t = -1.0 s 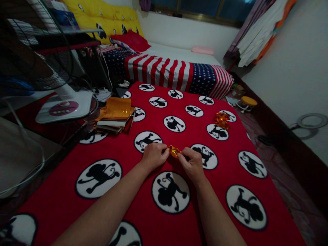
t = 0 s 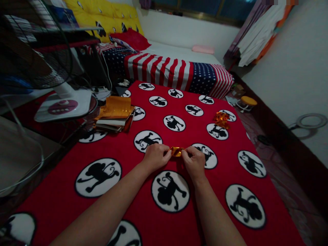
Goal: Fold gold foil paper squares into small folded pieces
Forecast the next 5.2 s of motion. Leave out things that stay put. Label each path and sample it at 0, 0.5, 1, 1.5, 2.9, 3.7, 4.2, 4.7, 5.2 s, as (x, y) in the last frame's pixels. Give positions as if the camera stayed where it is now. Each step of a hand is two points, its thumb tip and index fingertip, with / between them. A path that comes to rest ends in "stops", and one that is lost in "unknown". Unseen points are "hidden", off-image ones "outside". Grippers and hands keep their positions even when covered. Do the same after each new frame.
small folded gold foil piece: (177, 152) (176, 152) (176, 153) (176, 149) (179, 150) (177, 150) (221, 129) (226, 128) (230, 127)
left hand: (170, 150)/(167, 155) (170, 150)/(167, 156) (170, 151)/(168, 156) (170, 146)/(166, 155) (170, 150)/(168, 152) (170, 148)/(168, 151) (168, 141)/(166, 149) unknown
right hand: (184, 151)/(186, 159) (184, 152)/(186, 160) (183, 152)/(186, 161) (184, 149)/(184, 156) (186, 150)/(184, 153) (184, 151)/(184, 155) (228, 131)/(227, 132) (233, 131)/(234, 131) (204, 136)/(203, 133)

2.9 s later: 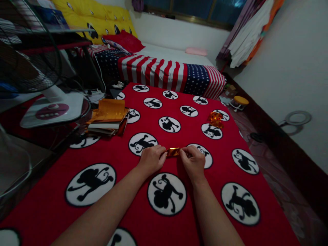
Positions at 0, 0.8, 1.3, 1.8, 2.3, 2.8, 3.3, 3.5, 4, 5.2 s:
small folded gold foil piece: (174, 152) (172, 151) (214, 129) (219, 128) stops
left hand: (165, 152)/(164, 154) (165, 149)/(163, 152) (163, 143)/(161, 151) unknown
right hand: (181, 151)/(180, 154) (179, 153)/(179, 157) (221, 130)/(220, 131) (226, 131)/(227, 130) (198, 136)/(198, 133) (164, 147)/(161, 149) stops

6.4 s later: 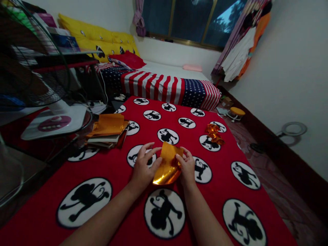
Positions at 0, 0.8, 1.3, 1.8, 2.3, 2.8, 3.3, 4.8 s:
gold foil square with gray back: (168, 165) (162, 163) (165, 154) (165, 157) (165, 161) stops
left hand: (160, 159)/(162, 150) (158, 159)/(159, 148) (158, 160)/(162, 153) (161, 160)/(162, 160) (159, 156)/(159, 158) (158, 155)/(159, 158) stops
right hand: (176, 154)/(181, 148) (175, 166)/(170, 157) (174, 160)/(173, 162) (172, 160)/(173, 166) (172, 160)/(173, 163) (174, 160)/(175, 161) (174, 159)/(179, 160) (175, 159)/(178, 158)

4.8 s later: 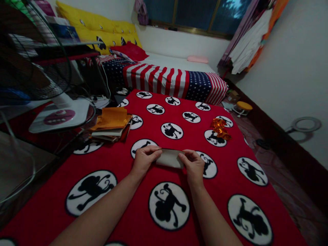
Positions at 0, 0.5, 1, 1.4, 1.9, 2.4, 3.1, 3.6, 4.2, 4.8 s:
left hand: (162, 152)/(161, 150) (161, 150)/(161, 149) (162, 150)/(160, 149) (162, 150)/(159, 149) (162, 150)/(159, 149) (161, 150)/(155, 147) (158, 153)/(159, 154) (158, 153)/(161, 154) (162, 155)/(164, 155) (169, 182)/(172, 169)
right hand: (180, 154)/(183, 153) (180, 153)/(182, 153) (180, 153)/(182, 153) (181, 153)/(182, 153) (181, 153)/(182, 153) (180, 153)/(181, 154) (178, 157)/(177, 157) (178, 157)/(172, 157) stops

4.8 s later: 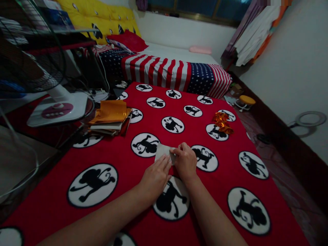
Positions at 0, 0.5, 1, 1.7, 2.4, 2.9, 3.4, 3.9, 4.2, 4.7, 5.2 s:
gold foil square with gray back: (165, 154) (168, 155) (168, 155) (169, 155) (175, 134) (174, 132) (177, 129) (173, 127) (173, 126) (177, 129) (175, 131)
right hand: (177, 151)/(171, 151) (148, 176)/(159, 149) (153, 181)/(171, 152) (177, 154)/(183, 145) (184, 134)/(190, 129) (183, 133)/(187, 128) (174, 134)/(175, 140) (183, 133)/(182, 136) (182, 133)/(181, 137) (180, 135)/(180, 138) (178, 136)/(179, 140)

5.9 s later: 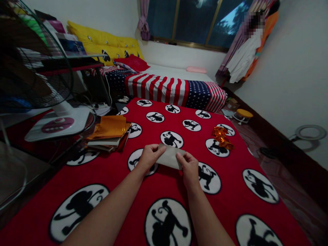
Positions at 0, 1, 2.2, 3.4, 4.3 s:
gold foil square with gray back: (171, 157) (175, 153) (172, 144) (174, 143) (176, 145)
left hand: (167, 148)/(166, 151) (172, 159)/(168, 163) (170, 149)/(164, 155) (174, 150)/(169, 151) (169, 147)/(165, 156)
right hand: (177, 154)/(176, 155) (183, 152)/(184, 156) (180, 151)/(180, 160) (180, 152)/(179, 158) (182, 152)/(182, 158)

